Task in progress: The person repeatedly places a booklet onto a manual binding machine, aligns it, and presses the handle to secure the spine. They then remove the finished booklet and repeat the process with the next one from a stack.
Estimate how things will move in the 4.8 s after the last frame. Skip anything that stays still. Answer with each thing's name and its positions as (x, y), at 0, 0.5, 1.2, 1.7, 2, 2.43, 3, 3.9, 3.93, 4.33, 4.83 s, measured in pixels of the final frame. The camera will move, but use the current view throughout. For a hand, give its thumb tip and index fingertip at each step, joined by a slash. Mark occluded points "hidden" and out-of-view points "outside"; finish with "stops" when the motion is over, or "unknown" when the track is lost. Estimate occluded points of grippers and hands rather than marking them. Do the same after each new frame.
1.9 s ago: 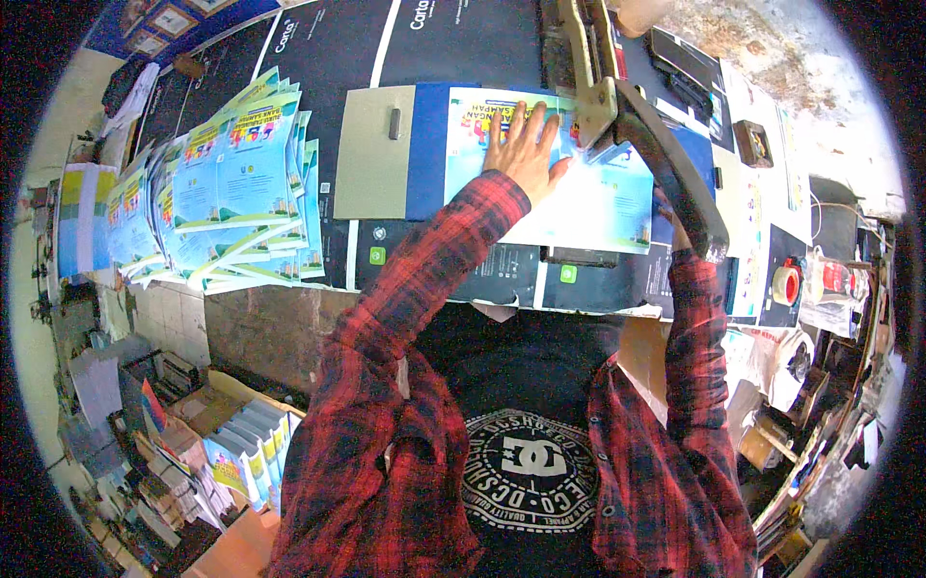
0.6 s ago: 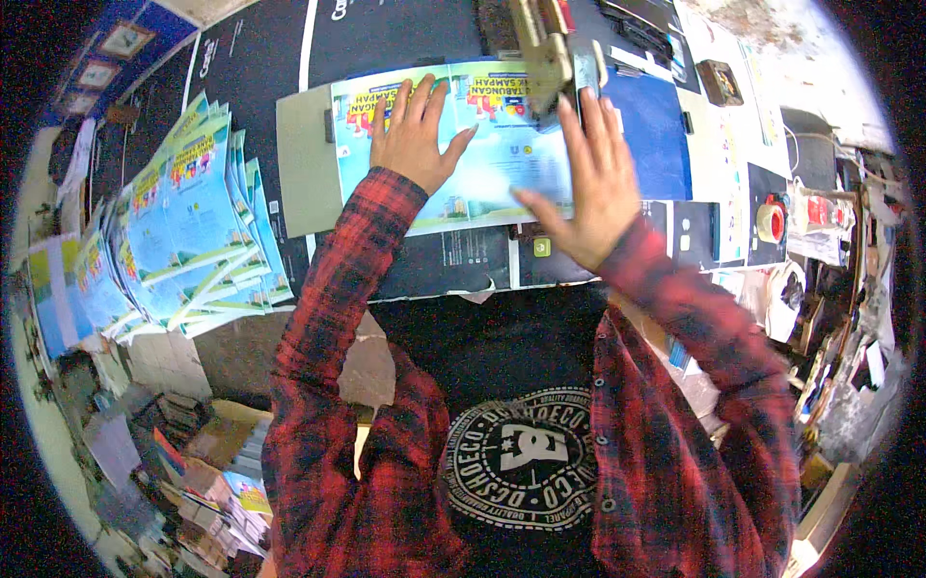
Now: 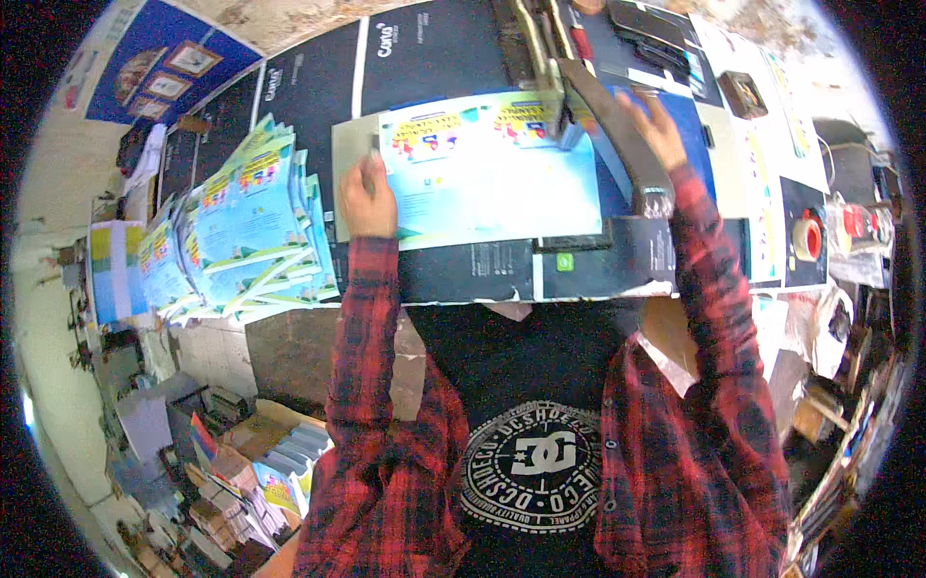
light blue printed booklet: (489, 169) (404, 191) (245, 239) stops
light blue printed booklet: (758, 202) (758, 202) (758, 202) (755, 197) (760, 205) (749, 273) (622, 179) (619, 167) (622, 166) (626, 163) (635, 160)
left hand: (383, 161)/(368, 160) (290, 196)/(285, 204) (273, 253)/(266, 234) (307, 296)/(299, 273) (506, 338)/(517, 293) (652, 272)/(647, 226) (509, 178)/(520, 174) (500, 150)/(502, 158) (502, 151)/(504, 157) (519, 152)/(516, 156) (558, 204)/(535, 157)
right hand: (614, 97)/(619, 86) (662, 192)/(660, 166) (753, 198)/(777, 194) (734, 197)/(771, 198) (770, 191)/(773, 205) (740, 259)/(735, 262) (616, 164)/(636, 134) (607, 146)/(633, 116) (611, 146)/(638, 116) (579, 146)/(604, 112) (605, 154)/(629, 116)

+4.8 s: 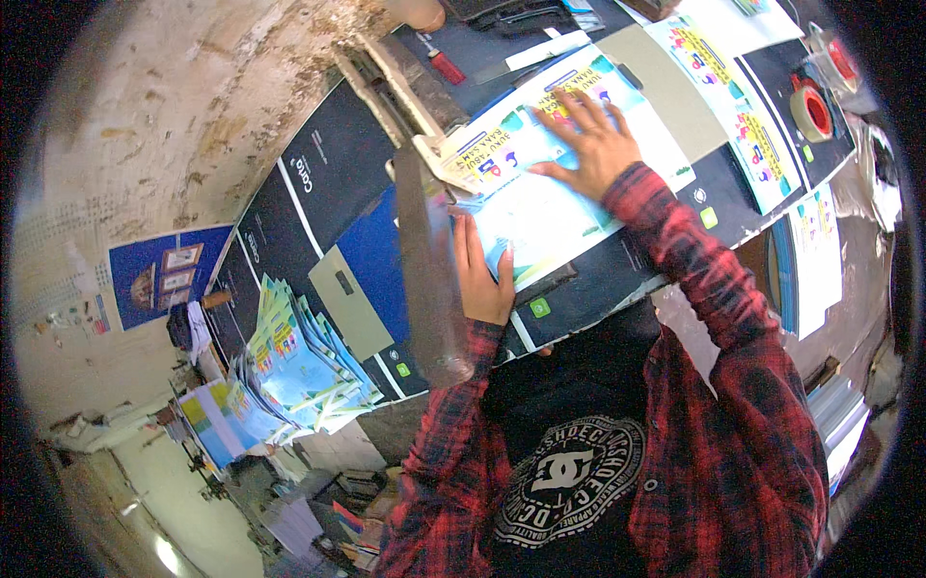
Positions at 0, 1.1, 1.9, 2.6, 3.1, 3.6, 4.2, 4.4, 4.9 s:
long dark stapler handle: (428, 263) (419, 207) (517, 166) (517, 166) (366, 282) (435, 252) (428, 267) stops
light blue printed booklet: (561, 166) (552, 170) (587, 142) (536, 172) (492, 194) (498, 196) (485, 215) (470, 223) (469, 225)
left hand: (513, 250)/(469, 216) (522, 236)/(478, 209) (530, 228)/(500, 195) (483, 249)/(456, 226) (476, 258)/(449, 232) (471, 255)/(442, 233) (397, 254)/(409, 251) (381, 271)/(392, 270) (397, 274)/(378, 264)
right hand: (537, 168)/(541, 109) (373, 269)/(387, 162) (640, 100)/(657, 44) (599, 119)/(584, 81) (399, 273)/(365, 174) (431, 184)/(413, 119) (541, 222)/(542, 153) (506, 236)/(502, 171) (527, 222)/(515, 163)

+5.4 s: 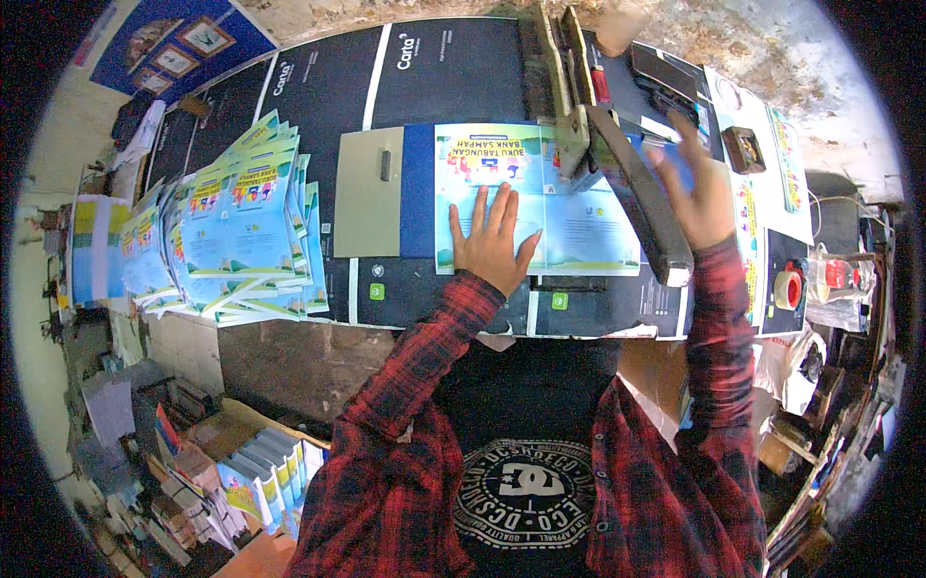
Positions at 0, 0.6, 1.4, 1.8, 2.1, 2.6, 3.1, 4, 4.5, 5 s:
long dark stapler handle: (642, 192) (603, 171) (666, 188) (666, 188) (612, 185) (640, 196) stops
light blue printed booklet: (544, 199) (540, 201) (509, 196) (501, 196) (498, 201) (488, 200) (399, 202) (223, 233) (239, 230) (239, 230)
light blue printed booklet: (748, 231) (748, 231) (748, 231) (748, 231) (748, 231) (748, 231) (748, 231) (748, 231) (748, 231) (746, 251)
left hand: (534, 237)/(511, 193) (526, 236)/(504, 198) (496, 232)/(471, 195) (487, 230)/(464, 192) (481, 234)/(461, 196) (414, 219)/(384, 194) (276, 202)/(272, 202) (248, 210)/(226, 207) (247, 285)/(246, 262) (554, 464)/(602, 412)
right hand: (646, 160)/(663, 125) (553, 238)/(591, 152) (635, 192)/(624, 183) (656, 143)/(661, 121) (546, 229)/(586, 150) (655, 109)/(633, 94) (646, 237)/(667, 202) (735, 283)/(757, 271) (723, 248)/(764, 246) (749, 238)/(760, 241)

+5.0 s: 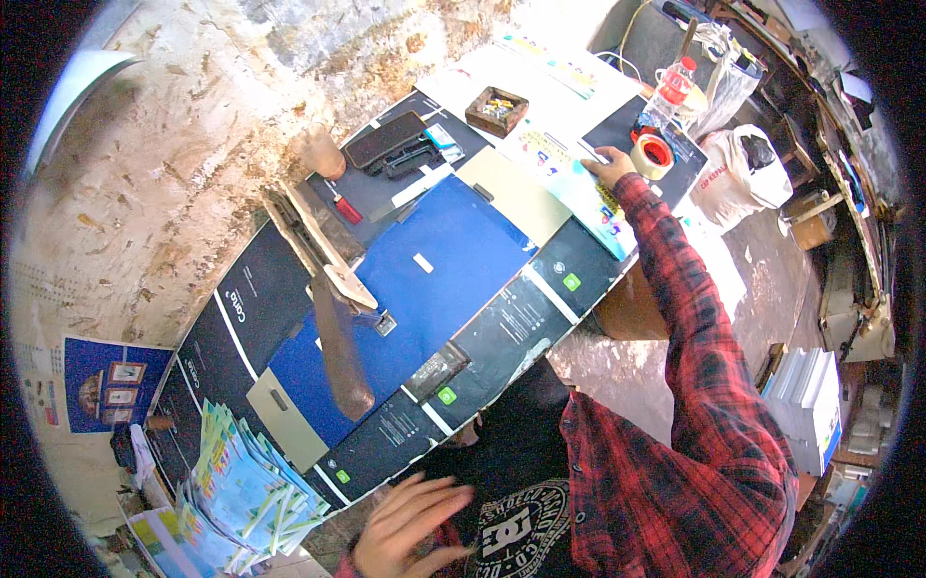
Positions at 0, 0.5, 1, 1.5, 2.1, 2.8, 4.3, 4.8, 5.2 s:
light blue printed booklet: (579, 185) (549, 330) (457, 306) (425, 312) (433, 290) (435, 281) (400, 303) (415, 297) (418, 292)
left hand: (462, 538)/(461, 488) (503, 394)/(455, 349) (396, 353)/(404, 342) (340, 377)/(350, 371) (350, 354)/(359, 351) (360, 343)/(370, 343) (423, 346)/(381, 331) (420, 342)/(379, 326) (418, 340)/(383, 322)
right hand: (579, 166)/(597, 151) (564, 291)/(566, 291) (419, 277)/(411, 251) (414, 308)/(416, 265) (419, 285)/(430, 238) (437, 270)/(444, 221) (370, 383)/(338, 325) (346, 291)/(350, 242) (492, 230)/(492, 173)

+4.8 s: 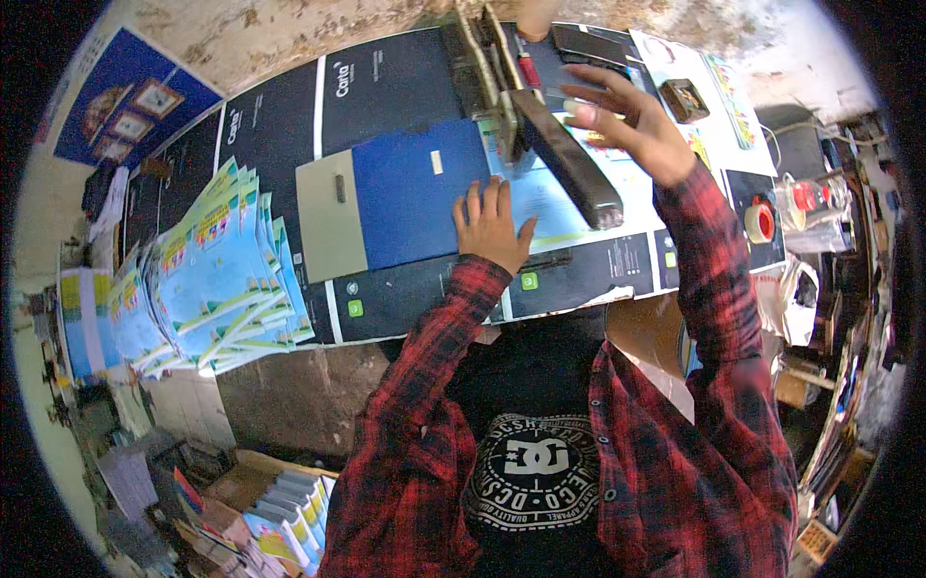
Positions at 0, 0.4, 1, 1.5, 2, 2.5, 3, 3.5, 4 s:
long dark stapler handle: (567, 159) (567, 159) (567, 159) (535, 158) (566, 166) (566, 166) (566, 166) (531, 131) (577, 151)
light blue printed booklet: (586, 176) (577, 174) (545, 176) (539, 186) (547, 187) (476, 194) (491, 191) (483, 195) (488, 188)
left hand: (534, 219)/(506, 179) (534, 215)/(513, 179) (507, 220)/(481, 183) (505, 226)/(478, 187) (468, 194)/(443, 186) (366, 207)/(369, 214) (480, 231)/(458, 191) (491, 225)/(463, 194) (493, 221)/(466, 191)
right hand: (579, 121)/(578, 92) (629, 178)/(657, 139) (612, 109)/(629, 70) (510, 229)/(528, 145) (584, 214)/(606, 167) (513, 222)/(537, 171) (535, 219)/(544, 171) (495, 158)/(505, 74) (613, 97)/(556, 92)

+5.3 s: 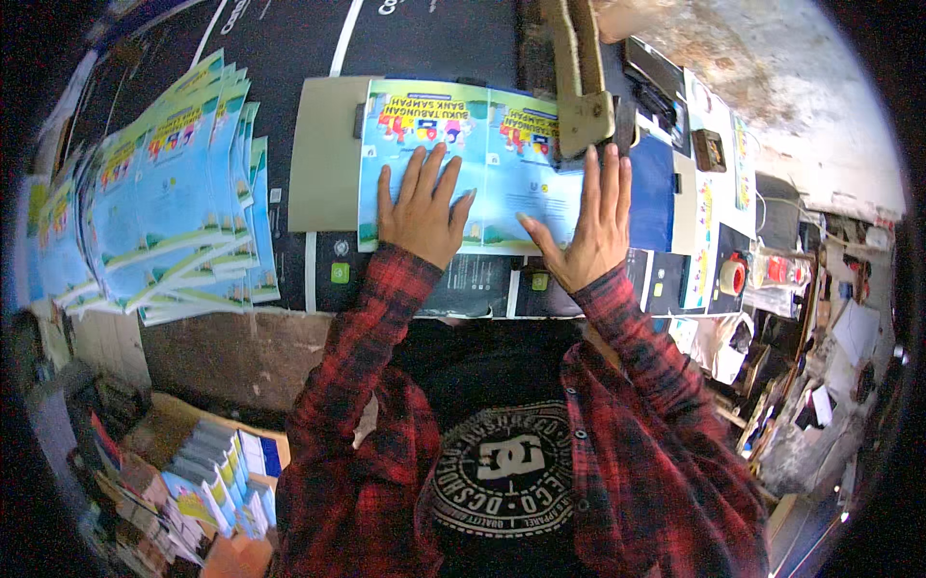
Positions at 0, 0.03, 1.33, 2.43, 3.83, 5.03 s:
long dark stapler handle: (613, 171) (615, 178) (643, 184) stops
light blue printed booklet: (485, 168) (484, 169) (131, 238) (173, 205) stops
light blue printed booklet: (702, 238) (702, 238) (702, 238) (702, 234) (578, 191) (606, 189)
left hand: (466, 201)/(451, 161) (468, 203)/(453, 162) (109, 312)/(98, 298) (559, 460)/(597, 421) (447, 141)/(447, 148) (481, 160)/(482, 166)
right hand: (538, 217)/(599, 150) (530, 218)/(597, 154) (670, 243)/(677, 239) (685, 215)/(692, 233) (577, 177)/(602, 152) (592, 173)/(632, 147)

